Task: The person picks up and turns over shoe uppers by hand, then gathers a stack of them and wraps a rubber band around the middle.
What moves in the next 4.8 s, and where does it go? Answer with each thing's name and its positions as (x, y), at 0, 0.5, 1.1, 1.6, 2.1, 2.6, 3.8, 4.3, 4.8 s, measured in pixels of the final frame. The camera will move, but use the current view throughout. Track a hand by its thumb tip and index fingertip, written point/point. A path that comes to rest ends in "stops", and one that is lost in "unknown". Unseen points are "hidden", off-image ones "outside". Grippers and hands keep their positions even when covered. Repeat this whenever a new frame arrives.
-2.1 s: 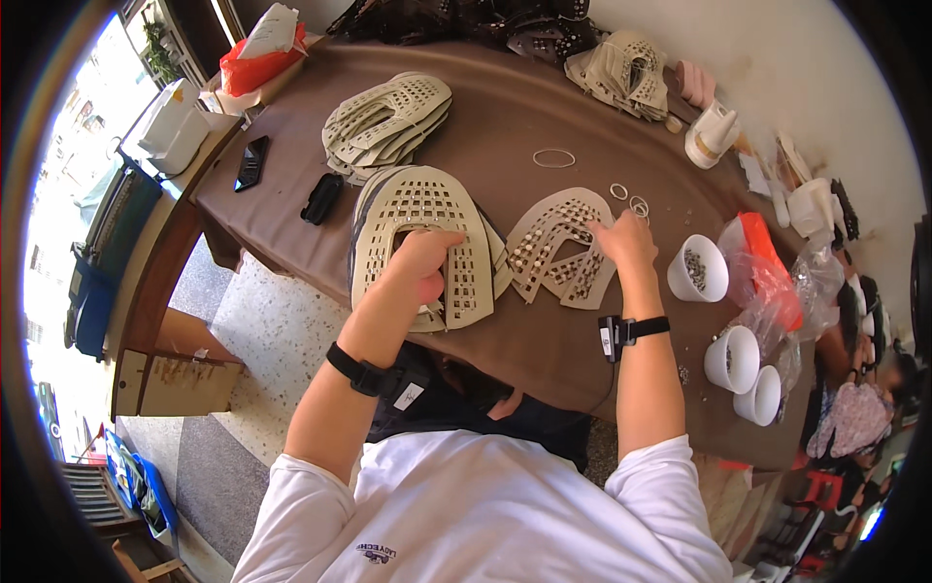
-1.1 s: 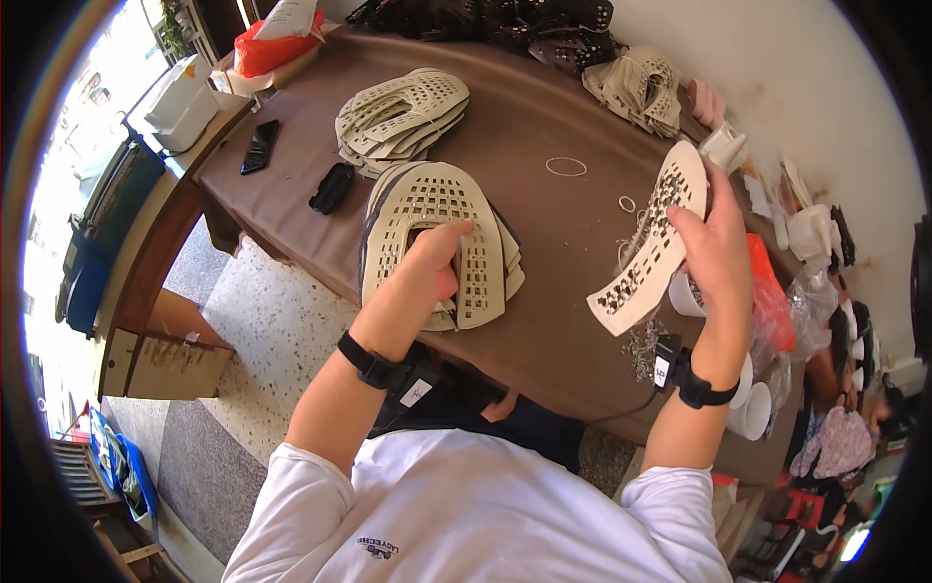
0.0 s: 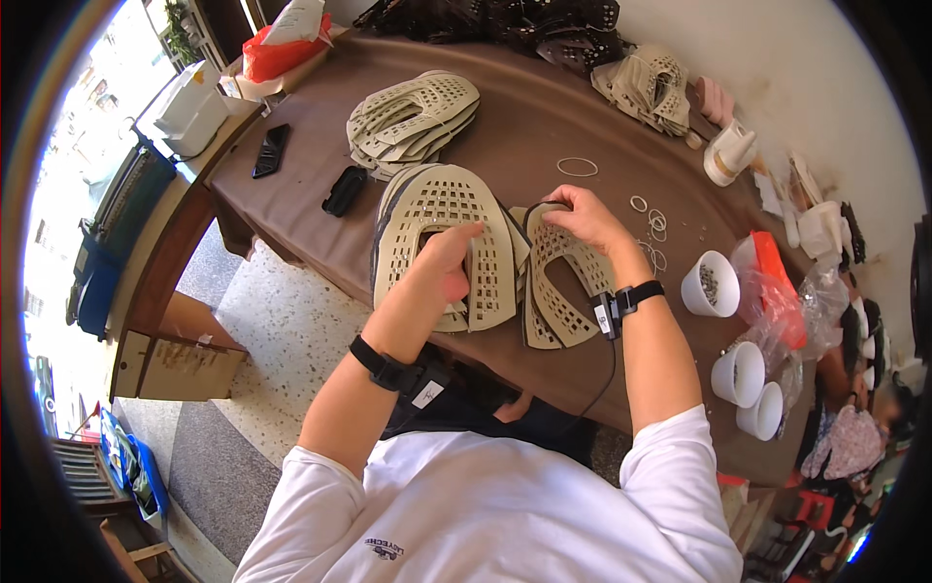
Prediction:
pair of beige studded shoe uppers: (565, 273) (560, 277) (595, 259) (465, 241) (464, 232) (462, 228) (461, 234) (443, 238) (449, 235)
left hand: (482, 224)/(492, 222) (483, 221)/(491, 220) (462, 200)/(486, 208) (443, 205)/(483, 199) (432, 187)/(465, 180) (430, 192)/(461, 186) (405, 217)/(438, 201) (414, 227)/(435, 215) (441, 214)/(464, 202)
right hand: (541, 220)/(541, 210) (528, 242)/(531, 211) (612, 243)/(605, 216) (460, 186)/(452, 170) (435, 180)/(432, 160) (460, 211)/(480, 168) (429, 264)/(464, 258) (395, 240)/(401, 236) (377, 270)/(406, 251)

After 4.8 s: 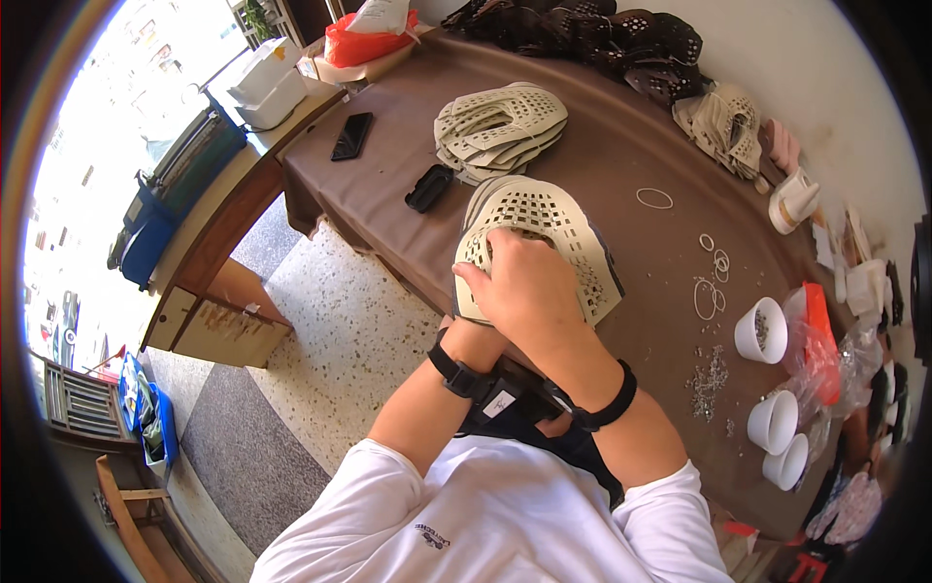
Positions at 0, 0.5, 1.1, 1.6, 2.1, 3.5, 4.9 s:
thick stack of beige perforated shoe uppers: (533, 251) (519, 256) (528, 258) (522, 252) (522, 256) (515, 257) (510, 294)
pair of beige studded shoe uppers: (539, 248) (516, 249) (528, 252) (523, 245) (519, 251) hidden hidden
large white rubber band: (705, 300) (705, 300) (705, 300) (705, 300) (705, 300) (705, 300) (595, 275)
left hand: (533, 226)/(555, 218) (540, 231)/(557, 218) (539, 241)/(556, 227) (522, 207)/(559, 222) (566, 237)/(568, 233) (534, 241)/(550, 227) (481, 290)/(547, 243)
right hand: (467, 271)/(497, 257) (543, 243)/(579, 205) (552, 266)/(584, 222) (545, 265)/(586, 228) (548, 261)/(566, 229) (521, 276)/(577, 232) (627, 263)/(624, 266)

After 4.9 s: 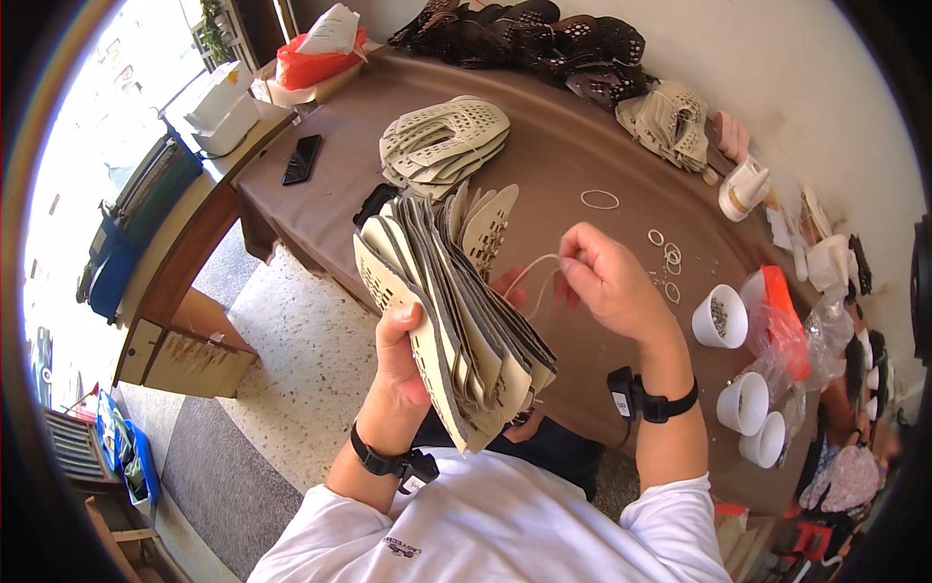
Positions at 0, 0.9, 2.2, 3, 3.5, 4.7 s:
thick stack of beige perforated shoe uppers: (449, 306) (444, 307) (388, 278) (362, 304) (380, 300) (422, 320)
large white rubber band: (533, 280) (524, 295) (501, 371) (465, 308) (495, 274) (504, 322)
left hand: (417, 304)/(483, 253) (371, 289)/(465, 264) (358, 247)/(394, 223) (419, 314)/(435, 255) (472, 324)/(443, 268) (487, 374)/(496, 342)
right hand: (566, 265)/(564, 268) (579, 302)/(565, 307) (597, 387)/(513, 303) (544, 388)/(438, 258) (503, 284)/(483, 190) (553, 315)/(502, 298)

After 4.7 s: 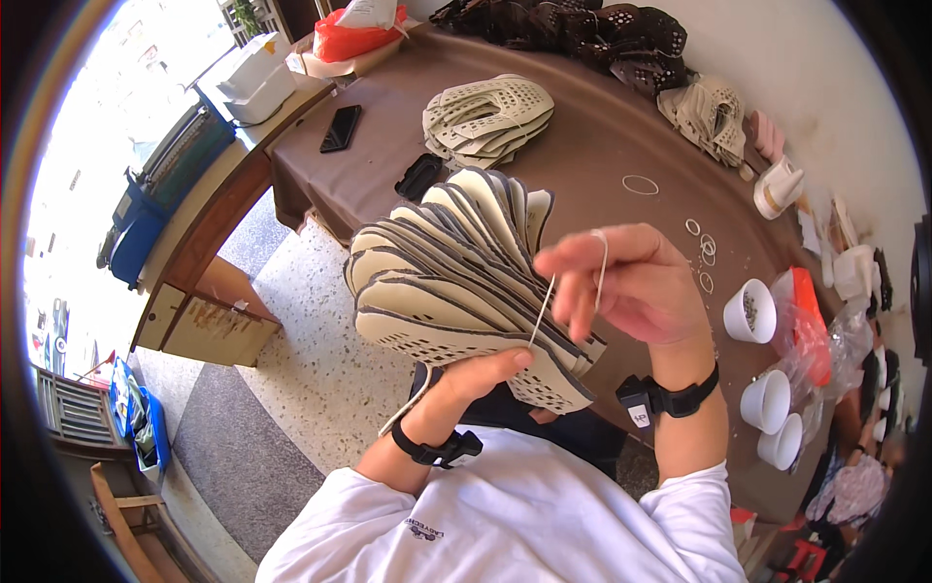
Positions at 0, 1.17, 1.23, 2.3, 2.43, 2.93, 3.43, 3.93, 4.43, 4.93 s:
thick stack of beige perforated shoe uppers: (466, 287) (440, 272) (435, 276) (398, 293) (400, 292) (402, 289) (431, 295) (454, 292) (446, 286) (460, 288)
large white rubber band: (558, 289) (521, 290) (526, 292) (478, 300) (474, 307) (459, 333) (455, 344) (458, 291) (454, 283) (459, 274)
left hand: (531, 345)/(539, 314) (484, 269)/(526, 255) (474, 268)/(522, 252) (388, 320)/(459, 257) (380, 337)/(466, 269) (359, 344)/(454, 277) (336, 330)/(469, 288) (358, 277)/(486, 239) (350, 282)/(483, 233) (376, 263)/(506, 240)
right hand: (610, 282)/(564, 259) (457, 329)/(537, 205) (460, 320)/(557, 209) (630, 247)/(562, 256) (606, 242)/(544, 259) (543, 308)/(530, 286) (520, 322)/(519, 317) (556, 296)/(543, 293) (548, 324)/(541, 317) (529, 430)/(545, 379)

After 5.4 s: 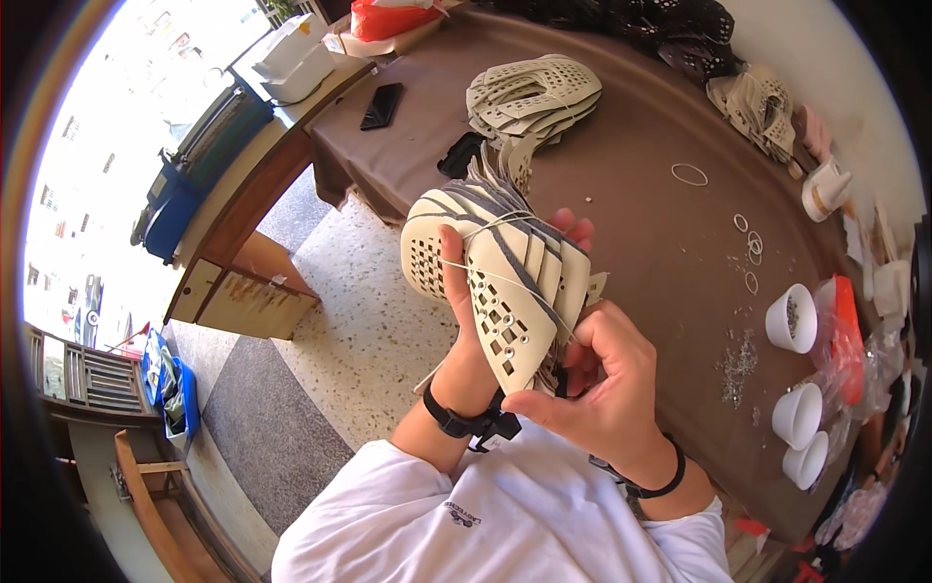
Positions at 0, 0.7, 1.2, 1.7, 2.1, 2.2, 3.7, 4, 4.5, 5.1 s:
thick stack of beige perforated shoe uppers: (495, 262) (484, 259) (490, 260) (488, 254) (490, 255) (492, 251) (492, 262) (501, 263) (492, 259) (486, 244)
large white rubber band: (495, 242) (499, 252) (497, 244) (499, 247) (500, 248) (502, 245) (468, 232) (476, 228) (464, 227) (467, 218)
left hand: (427, 233)/(550, 212) (432, 242)/(542, 212) (427, 238)/(541, 211) (429, 250)/(543, 214) (434, 248)/(536, 219) (437, 250)/(536, 221) (415, 217)/(505, 209) (426, 214)/(515, 219) (414, 220)/(484, 201) (407, 218)/(486, 191)
right hand: (501, 404)/(577, 364) (567, 323)/(605, 325) (549, 348)/(585, 340) (564, 327)/(606, 333) (557, 345)/(587, 355) (562, 338)/(589, 350) (545, 362)/(565, 334) (551, 360)/(577, 331) (537, 377)/(567, 352) (553, 336)/(575, 332)

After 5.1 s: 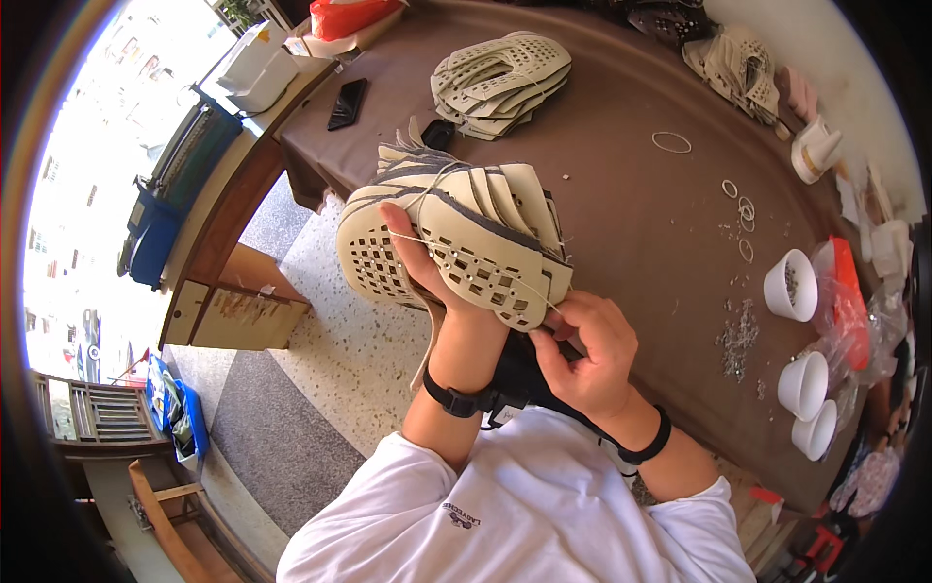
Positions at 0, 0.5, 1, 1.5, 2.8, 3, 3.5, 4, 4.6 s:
thick stack of beige perforated shoe uppers: (454, 236) (462, 234) (457, 229) (445, 237) (445, 246) (434, 244) (423, 256) (429, 264) (417, 269)
large white rubber band: (431, 211) (423, 205) (423, 195) (457, 207) (497, 206) (488, 195) (493, 205) (491, 214) (505, 210)
left hand: (369, 218)/(448, 180) (369, 207)/(438, 170) (368, 204)/(435, 166) (425, 216)/(488, 196) (506, 219)/(508, 203) (491, 211)/(486, 192) (507, 228)/(510, 206) (533, 251)/(527, 224) (539, 242)/(529, 216)
right hand: (537, 325)/(558, 319) (515, 351)/(516, 314) (495, 342)/(531, 325) (557, 266)/(570, 292) (549, 274)/(561, 283) (555, 291)/(556, 295) (583, 255)/(581, 278) (565, 237)/(574, 276) (583, 239)/(589, 265)

